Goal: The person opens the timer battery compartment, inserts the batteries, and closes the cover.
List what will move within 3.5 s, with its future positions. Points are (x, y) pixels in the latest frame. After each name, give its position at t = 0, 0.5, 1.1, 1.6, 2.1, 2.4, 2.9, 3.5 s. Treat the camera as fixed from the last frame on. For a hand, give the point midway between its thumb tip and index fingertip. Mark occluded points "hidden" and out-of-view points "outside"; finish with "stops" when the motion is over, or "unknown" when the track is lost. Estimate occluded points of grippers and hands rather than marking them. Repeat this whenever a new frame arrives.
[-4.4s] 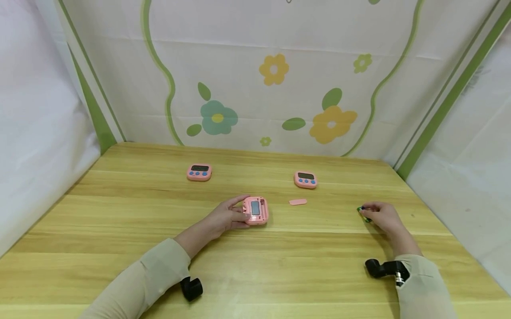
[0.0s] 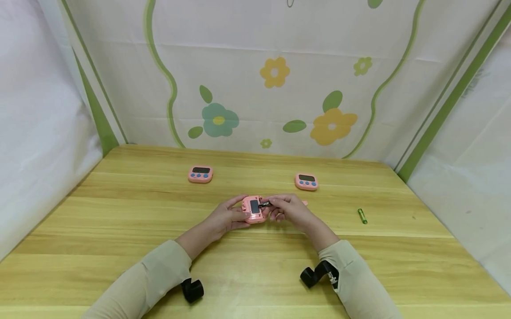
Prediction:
right hand: (266, 202) (264, 207) (262, 210) (262, 207) (263, 209) (263, 209) (267, 205) (299, 195)

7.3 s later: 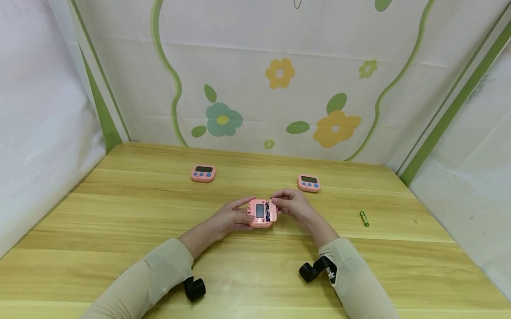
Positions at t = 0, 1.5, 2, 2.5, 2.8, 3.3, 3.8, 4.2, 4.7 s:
pink digital timer: (260, 213) (259, 211) (259, 213) (260, 214) (259, 209) (260, 205) stops
pink battery cover: (273, 211) (268, 210) (269, 212) (269, 214) (268, 207) (268, 203) (267, 200) stops
left hand: (253, 209) (252, 207) (253, 208) (254, 209) (252, 206) (249, 200) (249, 200) (249, 199) (250, 204)

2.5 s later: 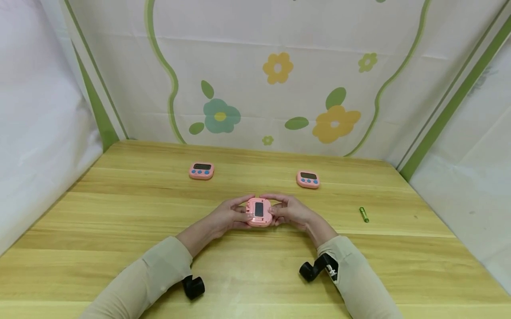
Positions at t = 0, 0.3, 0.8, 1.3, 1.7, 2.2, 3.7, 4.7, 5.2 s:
pink digital timer: (259, 212) (258, 207) (259, 203) (258, 202) (258, 200) (256, 202) (257, 203) (261, 190) (261, 174)
pink battery cover: (268, 212) (267, 205) (267, 200) (265, 197) (266, 196) (262, 198) hidden hidden hidden
left hand: (252, 207) (251, 204) (248, 198) (248, 197) (248, 197) (248, 201) (251, 200) (247, 202) (251, 205)
right hand: (264, 205) (264, 198) (268, 197) (267, 195) (268, 194) (263, 198) (260, 203) (262, 192) (262, 176)

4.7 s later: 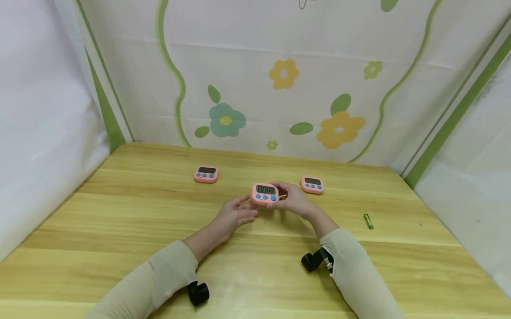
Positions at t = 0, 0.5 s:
pink digital timer: (265, 194) (265, 178)
right hand: (267, 196) (266, 180)

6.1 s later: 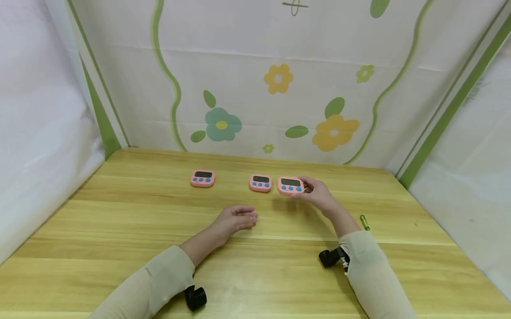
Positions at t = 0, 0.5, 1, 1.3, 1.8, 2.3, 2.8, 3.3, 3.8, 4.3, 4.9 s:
pink digital timer: (291, 186) (274, 196) (264, 207) (261, 210) (259, 211) (261, 209) (261, 210) (261, 216) (261, 220) stops
right hand: (294, 187) (277, 200) (267, 210) (264, 213) (263, 212) (266, 206) (268, 204) (267, 210) (266, 214) stops

